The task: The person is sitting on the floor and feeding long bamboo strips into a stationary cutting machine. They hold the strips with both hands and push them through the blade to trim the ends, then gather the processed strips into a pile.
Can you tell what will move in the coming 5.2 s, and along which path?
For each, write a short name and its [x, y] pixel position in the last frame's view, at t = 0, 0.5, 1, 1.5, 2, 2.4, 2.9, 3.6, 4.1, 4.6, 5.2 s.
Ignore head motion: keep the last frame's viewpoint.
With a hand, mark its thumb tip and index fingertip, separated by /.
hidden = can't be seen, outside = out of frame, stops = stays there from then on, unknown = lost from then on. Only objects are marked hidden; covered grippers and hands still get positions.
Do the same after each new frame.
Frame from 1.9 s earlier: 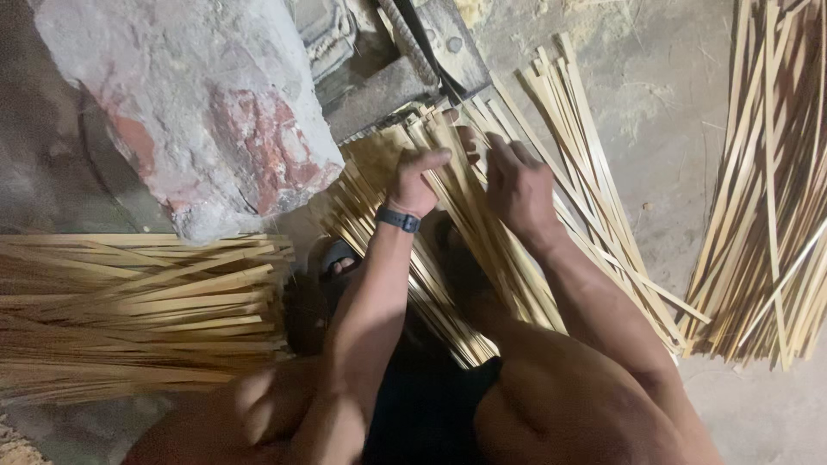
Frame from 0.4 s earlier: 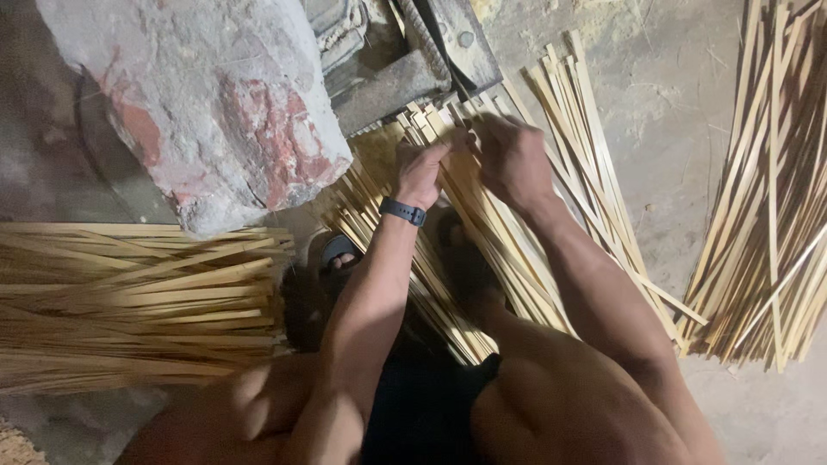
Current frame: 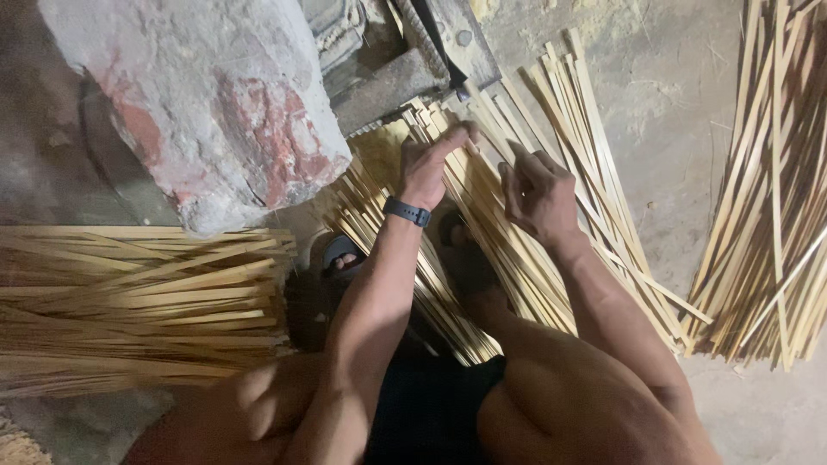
left hand: [465, 133]/[469, 131] [454, 142]/[460, 137] [460, 138]/[458, 130] [475, 136]/[450, 153] [466, 143]/[467, 143] [468, 145]/[470, 145] [464, 135]/[471, 135] [476, 139]/[474, 145] [465, 128]/[480, 126] [456, 140]/[463, 145] [462, 151]/[460, 152]
right hand: [510, 166]/[512, 146] [475, 124]/[475, 131] [490, 141]/[491, 145] [506, 185]/[501, 171] [496, 149]/[490, 143] [510, 178]/[510, 170] [512, 152]/[509, 151] [513, 176]/[508, 165] [483, 131]/[479, 119] [540, 219]/[530, 202] [488, 143]/[484, 146]

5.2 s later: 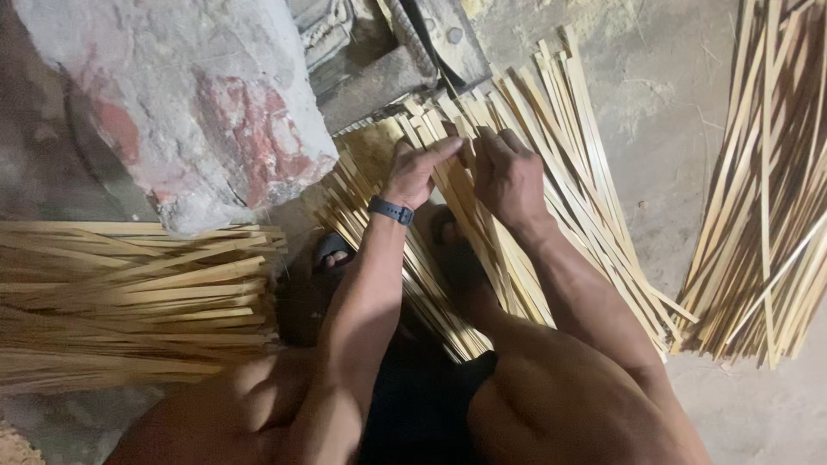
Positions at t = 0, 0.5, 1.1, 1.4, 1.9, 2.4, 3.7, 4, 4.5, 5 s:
left hand: [454, 150]/[453, 151] [449, 144]/[455, 133] [466, 147]/[462, 151] [448, 148]/[453, 146] [468, 143]/[469, 138] [456, 157]/[448, 155] [452, 138]/[459, 130] [463, 151]/[464, 142] [461, 151]/[463, 146] [450, 141]/[458, 135]
right hand: [479, 142]/[476, 144] [494, 155]/[489, 145] [496, 191]/[493, 179] [477, 126]/[470, 106] [499, 175]/[494, 163] [509, 153]/[500, 152] [487, 133]/[482, 135] [507, 155]/[500, 148] [509, 158]/[504, 147] [478, 127]/[475, 120]

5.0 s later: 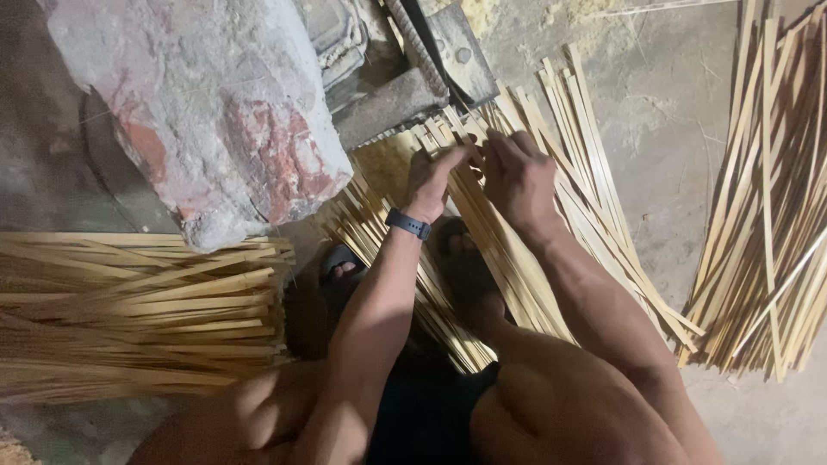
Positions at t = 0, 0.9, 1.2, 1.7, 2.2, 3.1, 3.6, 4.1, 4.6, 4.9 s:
left hand: [459, 153]/[466, 148] [451, 169]/[436, 175] [477, 169]/[467, 162] [469, 162]/[464, 155] [472, 158]/[471, 167] [478, 154]/[454, 153] [471, 164]/[435, 163] [461, 164]/[441, 162] [478, 158]/[425, 159] [462, 169]/[463, 171]
right hand: [488, 141]/[485, 134] [468, 153]/[461, 151] [505, 200]/[509, 174] [503, 165]/[495, 164] [524, 196]/[533, 170] [492, 191]/[501, 177] [518, 162]/[506, 163] [496, 161]/[492, 146] [502, 194]/[502, 180] [480, 158]/[487, 161]

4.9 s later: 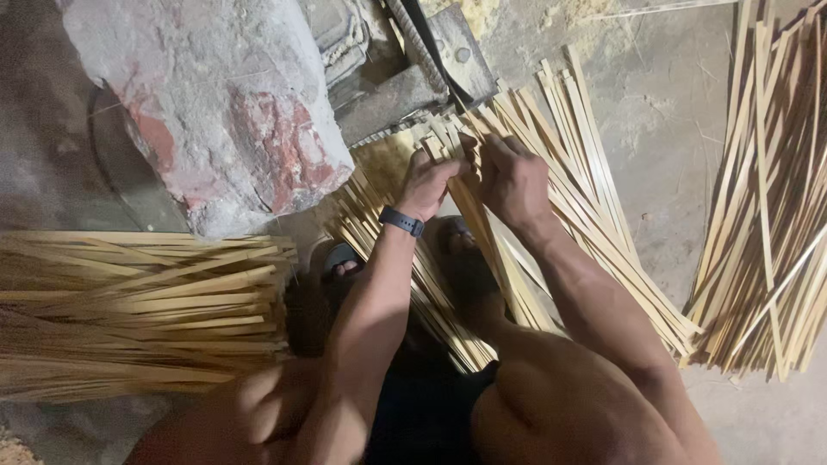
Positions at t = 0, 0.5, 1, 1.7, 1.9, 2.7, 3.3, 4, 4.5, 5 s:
left hand: [461, 165]/[461, 168] [478, 160]/[471, 149] [454, 153]/[467, 148] [483, 157]/[489, 155] [473, 170]/[474, 162] [462, 157]/[467, 149] [470, 153]/[432, 142] [466, 163]/[459, 162] [482, 158]/[474, 158] [445, 179]/[442, 181]
right hand: [477, 153]/[484, 156] [485, 205]/[490, 186] [509, 176]/[510, 160] [525, 179]/[529, 165] [509, 165]/[501, 153] [515, 189]/[511, 173] [504, 161]/[497, 141] [498, 151]/[492, 138] [503, 176]/[498, 167] [468, 136]/[469, 125]

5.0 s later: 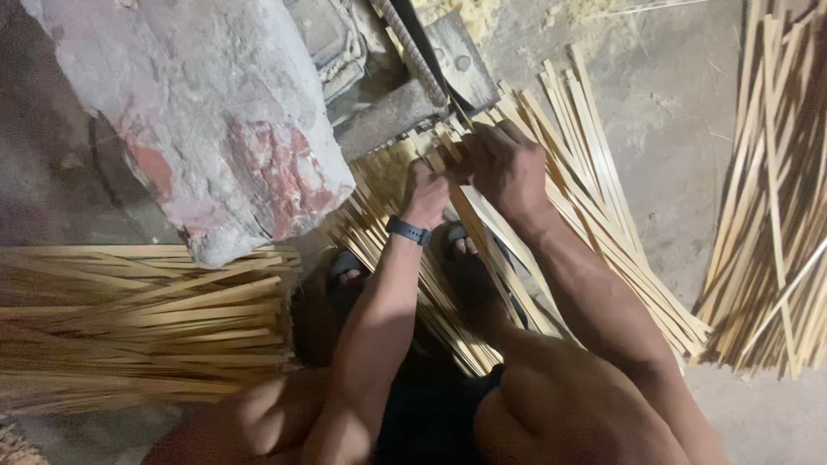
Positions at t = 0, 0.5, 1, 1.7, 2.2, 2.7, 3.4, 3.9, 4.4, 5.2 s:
left hand: [448, 183]/[446, 186] [469, 164]/[472, 161] [478, 160]/[478, 148] [469, 171]/[459, 151] [464, 166]/[472, 150] [486, 172]/[486, 165] [473, 181]/[477, 166] [476, 150]/[479, 142] [480, 164]/[487, 150] [469, 174]/[472, 166]
right hand: [471, 147]/[472, 136] [506, 170]/[503, 178] [527, 198]/[529, 182] [526, 201]/[525, 177] [498, 167]/[497, 149] [524, 206]/[523, 186] [519, 191]/[517, 177] [499, 170]/[488, 148] [528, 218]/[527, 195] [532, 279]/[600, 206]

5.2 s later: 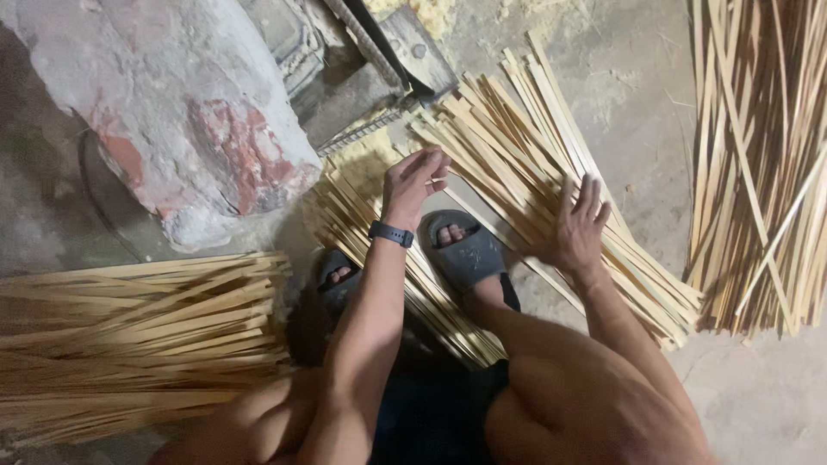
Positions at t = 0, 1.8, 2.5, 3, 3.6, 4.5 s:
bundle of bamboo strips: [413, 274] [436, 298] [450, 308] [477, 327] [466, 299] [515, 368]
left hand: [435, 154]/[439, 148] [446, 268]/[449, 254] unknown
right hand: [512, 254]/[566, 173] [432, 311]/[430, 303] unknown

